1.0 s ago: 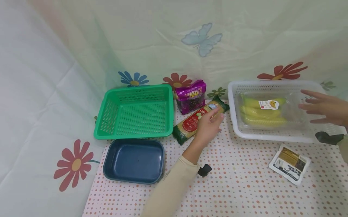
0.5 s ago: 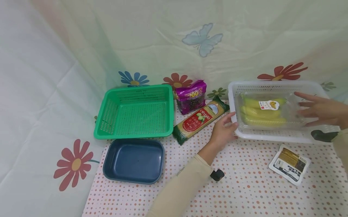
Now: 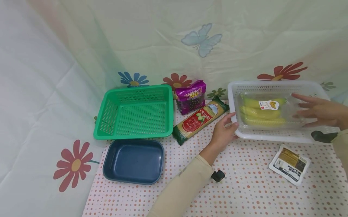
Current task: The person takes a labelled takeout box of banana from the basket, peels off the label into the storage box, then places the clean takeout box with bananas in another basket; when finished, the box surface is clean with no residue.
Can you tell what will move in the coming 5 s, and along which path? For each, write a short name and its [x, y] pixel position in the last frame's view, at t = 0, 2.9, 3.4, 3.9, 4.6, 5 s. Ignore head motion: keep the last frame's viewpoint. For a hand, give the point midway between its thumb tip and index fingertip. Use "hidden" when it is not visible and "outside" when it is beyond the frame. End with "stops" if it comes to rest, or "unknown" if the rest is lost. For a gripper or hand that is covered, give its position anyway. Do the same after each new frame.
clear plastic takeout box of bananas: [271, 112] [266, 120] [244, 126] [218, 134] [203, 153] [207, 165]
white banana label sticker: [269, 105] [264, 111] [238, 118] [215, 127] [199, 146] [203, 159]
left hand: [244, 118] [224, 115] [208, 116] [190, 123] [176, 141] [182, 152]
right hand: [302, 103] [306, 109] [278, 114] [255, 122] [238, 140] [242, 152]

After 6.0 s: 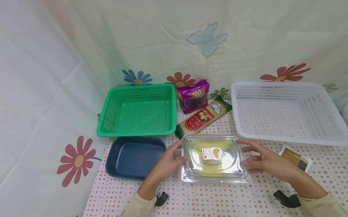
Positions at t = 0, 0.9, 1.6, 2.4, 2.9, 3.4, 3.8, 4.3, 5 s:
left hand: [194, 146] [194, 146] [200, 143] stops
right hand: [246, 151] [247, 151] [230, 148] [211, 150] [213, 152] [212, 152] stops

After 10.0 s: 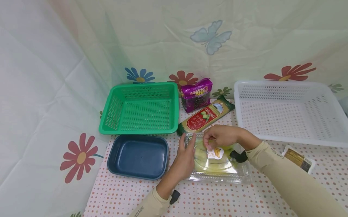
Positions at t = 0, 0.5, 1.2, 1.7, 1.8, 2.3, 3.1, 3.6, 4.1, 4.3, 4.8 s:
white banana label sticker: [215, 154] [216, 153] [218, 153] [218, 152] [219, 152] [219, 150] [222, 141] [215, 138] [200, 136] [192, 135] [175, 138]
left hand: [203, 141] [202, 141] [202, 141] [202, 141] [202, 141] [202, 141] [202, 143] [202, 144] [203, 143] [200, 141] [145, 141]
right hand: [215, 149] [216, 149] [220, 147] [220, 145] [221, 145] [223, 143] [226, 136] [219, 133] [204, 132] [196, 132] [176, 130]

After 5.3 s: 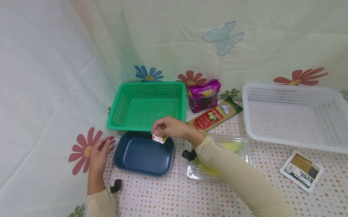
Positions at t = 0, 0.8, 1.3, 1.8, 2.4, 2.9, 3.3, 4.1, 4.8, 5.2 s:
white banana label sticker: [159, 137] [136, 149] [129, 152] stops
left hand: [119, 138] [127, 140] stops
right hand: [161, 134] [141, 149] [135, 149] [136, 149] [138, 150] stops

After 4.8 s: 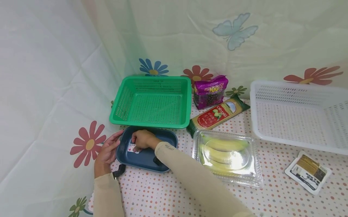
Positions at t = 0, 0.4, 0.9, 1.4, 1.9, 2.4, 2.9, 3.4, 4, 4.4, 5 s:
clear plastic takeout box of bananas: [226, 157] [226, 157] [226, 157] [226, 157] [226, 157] [226, 157] [226, 157] [226, 158] [226, 162] [222, 160] [190, 125]
left hand: [130, 136] [130, 136] [130, 136] [130, 136] [126, 136] [157, 135] [205, 148] [211, 148] [208, 153] [200, 149] [164, 121]
right hand: [141, 147] [142, 146] [149, 151] [185, 145] [222, 151] [245, 153] [261, 156] [259, 157] [259, 159] [257, 157] [228, 118]

